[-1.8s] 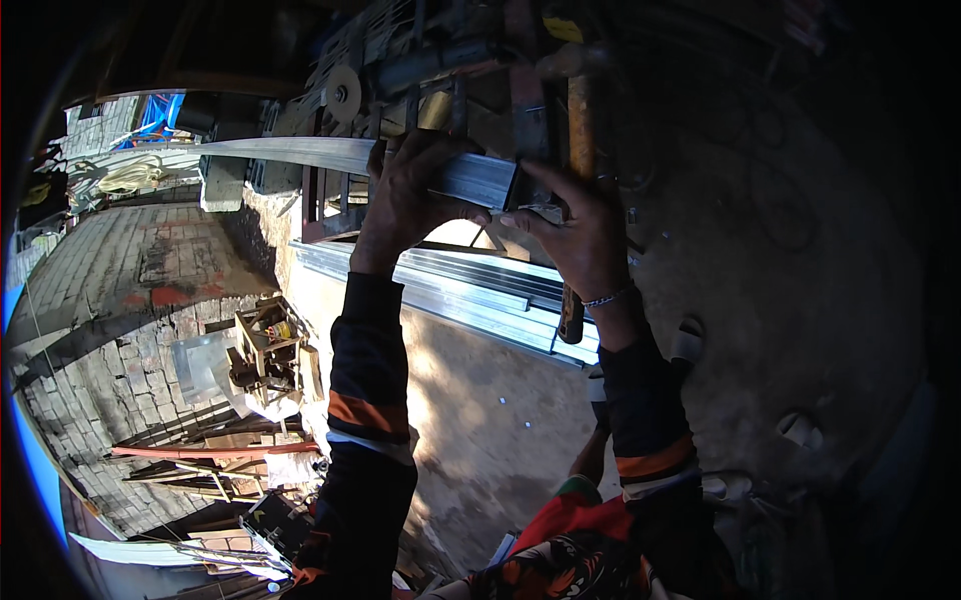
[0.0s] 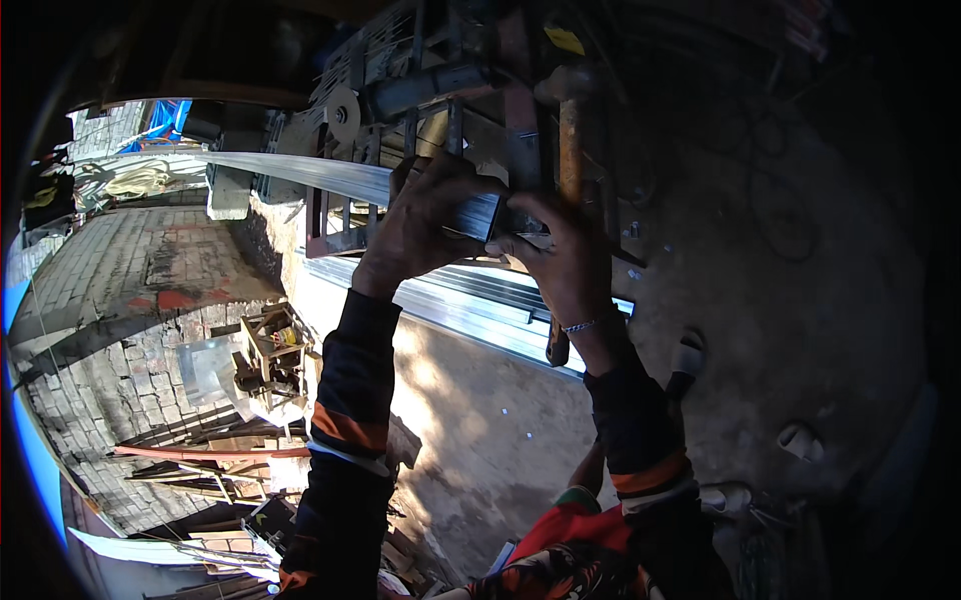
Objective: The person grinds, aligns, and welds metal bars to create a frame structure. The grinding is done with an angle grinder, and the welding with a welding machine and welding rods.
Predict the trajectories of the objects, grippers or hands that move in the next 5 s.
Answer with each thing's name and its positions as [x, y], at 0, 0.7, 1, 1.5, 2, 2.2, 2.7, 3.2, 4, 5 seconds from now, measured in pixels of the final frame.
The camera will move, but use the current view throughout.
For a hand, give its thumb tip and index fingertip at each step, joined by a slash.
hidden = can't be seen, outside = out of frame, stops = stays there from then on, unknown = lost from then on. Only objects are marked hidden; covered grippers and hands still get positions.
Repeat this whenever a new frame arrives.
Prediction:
wooden-handled ball-peen hammer: [571, 180] [596, 269] [569, 313] [560, 312] [563, 313] [556, 316] [558, 318] [562, 315] [552, 318] [575, 315]
long galvanized rectangular metal tube: [342, 177] [333, 175] [331, 172] [329, 173] [333, 173] [335, 174] [330, 174] [328, 175] stops
right hand: [499, 244]/[516, 206] [572, 315]/[602, 241] [559, 352]/[582, 289] [547, 352]/[575, 288] [551, 357]/[574, 291] [546, 358]/[572, 292] [547, 356]/[574, 290] [552, 353]/[573, 288] [534, 350]/[560, 297] [562, 354]/[580, 294]

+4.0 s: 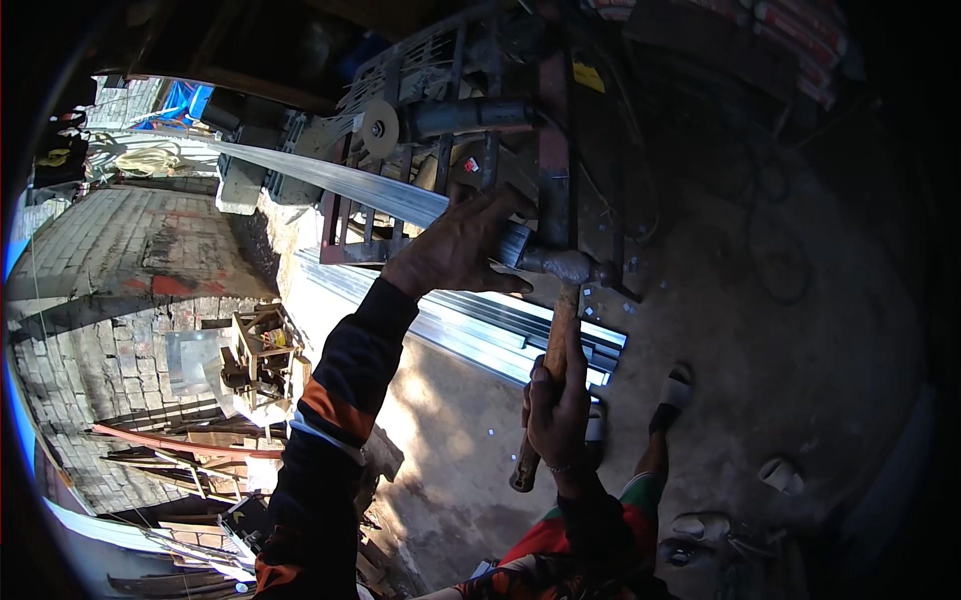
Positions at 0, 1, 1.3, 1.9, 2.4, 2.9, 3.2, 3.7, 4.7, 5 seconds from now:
wooden-handled ball-peen hammer: [557, 345] [582, 345] [589, 344] [603, 338] [634, 333] [566, 114] [480, 80] [481, 87] [471, 73] [471, 73]
long galvanized rectangular metal tube: [360, 186] [353, 186] [352, 182] [345, 186] [368, 197] [360, 202] [355, 197] [380, 208] [402, 208] [409, 208]
left hand: [519, 283]/[529, 219] [521, 281]/[508, 224] [523, 286]/[511, 225] [530, 290]/[513, 228] [551, 280]/[527, 236] [553, 297]/[533, 252] [560, 298]/[537, 255] [565, 302]/[534, 248] [551, 278]/[521, 232] [536, 274]/[512, 242]
right hand: [539, 373]/[567, 326] [566, 378]/[586, 324] [575, 377]/[591, 321] [591, 362]/[599, 314] [625, 351]/[624, 300] [542, 121]/[525, 70] [446, 77]/[439, 59] [460, 87]/[448, 75] [554, 253]/[544, 230] [543, 247]/[539, 228]

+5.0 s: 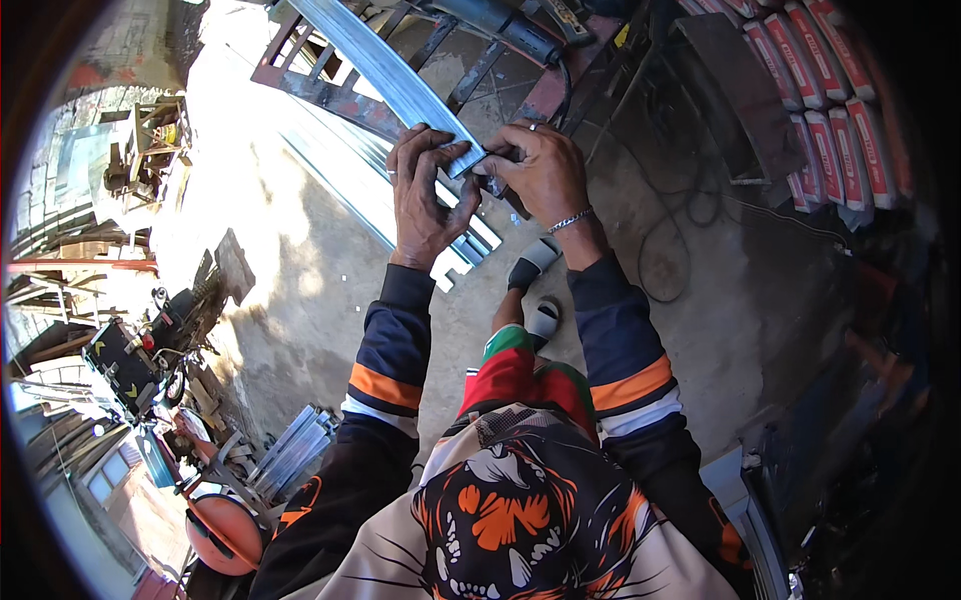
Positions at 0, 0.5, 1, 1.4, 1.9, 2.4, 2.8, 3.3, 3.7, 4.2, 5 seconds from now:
teal electrode holder with welding rod: outside outside outside outside outside outside hidden [646, 289] [584, 304] [582, 291] [575, 292]
long galvanized rectangular metal tube: [381, 69] [361, 50] [355, 44] [359, 42] [378, 52] [364, 62] [381, 60] [377, 67] [391, 77] [397, 82] [390, 76]
left hand: [467, 183]/[463, 148] [464, 183]/[456, 158] [465, 189]/[454, 173] [473, 186]/[459, 168] [471, 189]/[454, 164] [476, 201]/[454, 182] [475, 187]/[454, 165] [475, 168]/[448, 142] [479, 164]/[447, 134] stops
right hand: [487, 165]/[494, 147] [479, 172]/[492, 155] [482, 178]/[495, 158] [491, 178]/[502, 157] [670, 8]/[696, 6] outside unknown

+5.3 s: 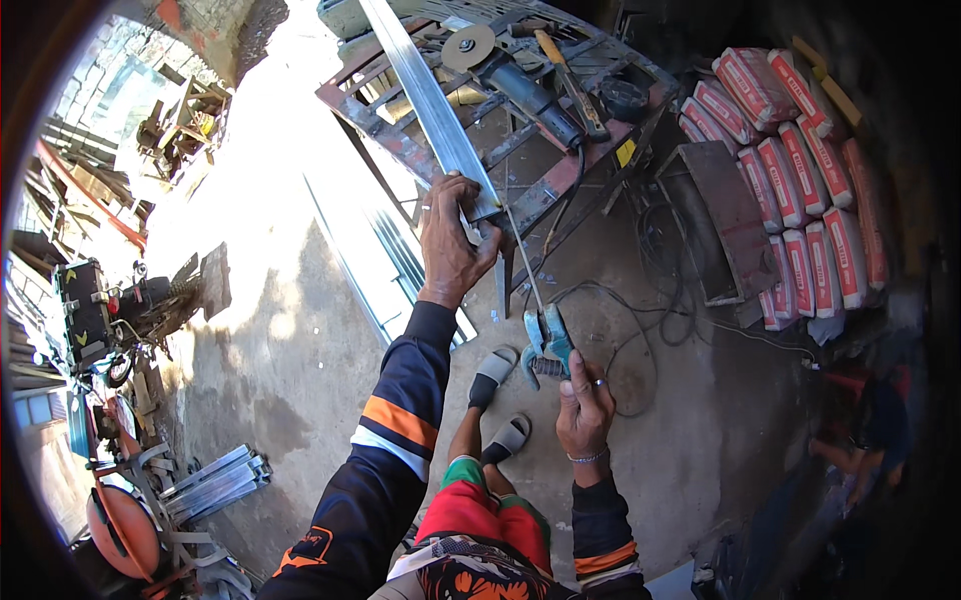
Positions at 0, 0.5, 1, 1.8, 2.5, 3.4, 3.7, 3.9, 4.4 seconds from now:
teal electrode holder with welding rod: [551, 348] [551, 347] [553, 347] [555, 344] [561, 344] [698, 282] [722, 137] [700, 131] [600, 365]
long galvanized rectangular metal tube: [429, 108] [420, 93] [419, 91] [422, 91] [418, 91] [423, 85] [421, 89] [429, 96] [424, 98]
left hand: [485, 225]/[471, 189] [488, 222]/[468, 184] [492, 223]/[468, 183] [483, 225]/[471, 184] [484, 223]/[470, 184] [479, 237]/[473, 200] [465, 247]/[467, 205] [421, 174]/[439, 158] [470, 146]/[473, 143]
right hand: [569, 381]/[571, 351] [572, 382]/[573, 351] [573, 381]/[577, 348] [573, 379]/[577, 346] [579, 381]/[587, 348] [698, 327]/[710, 299] [733, 200]/[739, 183] [716, 201]/[713, 181] [597, 407]/[614, 373]

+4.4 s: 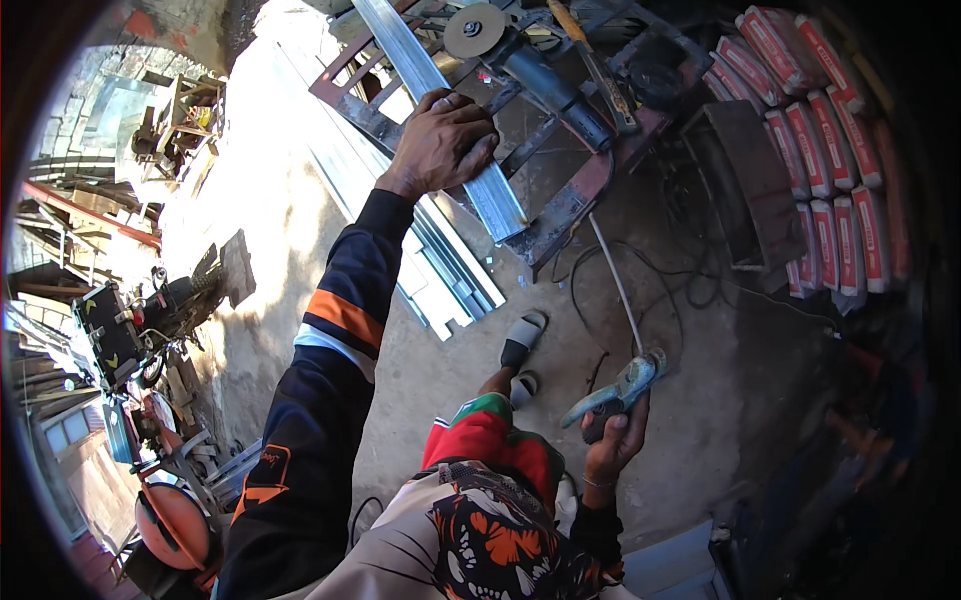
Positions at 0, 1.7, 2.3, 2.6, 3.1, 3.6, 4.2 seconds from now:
teal electrode holder with welding rod: [623, 393] [492, 360] [490, 359] [490, 360] [498, 359] [460, 349] [462, 349]
long galvanized rectangular metal tube: [429, 90] [415, 52] [413, 53] [415, 55] [420, 55] [413, 52] [411, 49]
left hand: [486, 140]/[489, 134] [515, 118]/[485, 106] stops
right hand: [620, 412]/[638, 371] [485, 396]/[514, 372] [483, 394]/[512, 370] [483, 395]/[512, 372] [483, 392]/[513, 370] [462, 381]/[485, 364] [458, 382]/[473, 370]

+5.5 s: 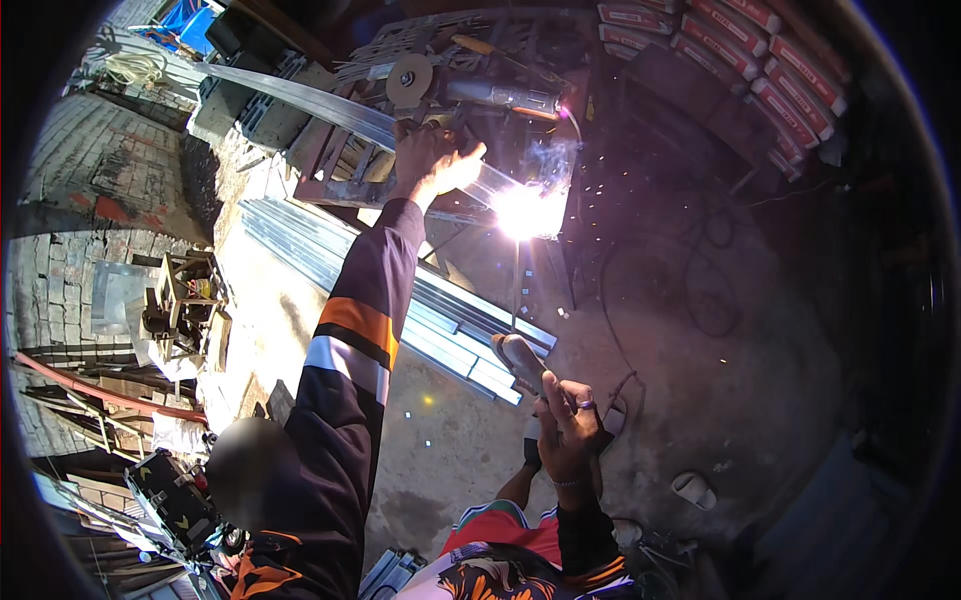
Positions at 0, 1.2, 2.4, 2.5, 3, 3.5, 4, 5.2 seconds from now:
wooden-handled ball-peen hammer: [503, 55] [503, 55] [503, 55] [503, 55] [488, 63] [409, 28] [538, 337] [491, 302]
teal electrode holder with welding rod: [524, 364] [606, 186] [548, 124] stops
long galvanized rectangular metal tube: [366, 123] [357, 128] [350, 129] [343, 131] [357, 117] [333, 142] [362, 126] [360, 121]
left hand: [476, 148]/[452, 151] [473, 149]/[450, 155] [471, 176]/[457, 185] [466, 177]/[453, 185] [493, 169]/[475, 177] [476, 165]/[455, 167] [476, 160]/[461, 153] [465, 146]/[454, 142]
right hand: [540, 403]/[545, 375] [604, 230]/[619, 204] outside [449, 22]/[452, 20] [452, 51]/[462, 41] outside [547, 316]/[566, 291] [499, 284]/[527, 261]

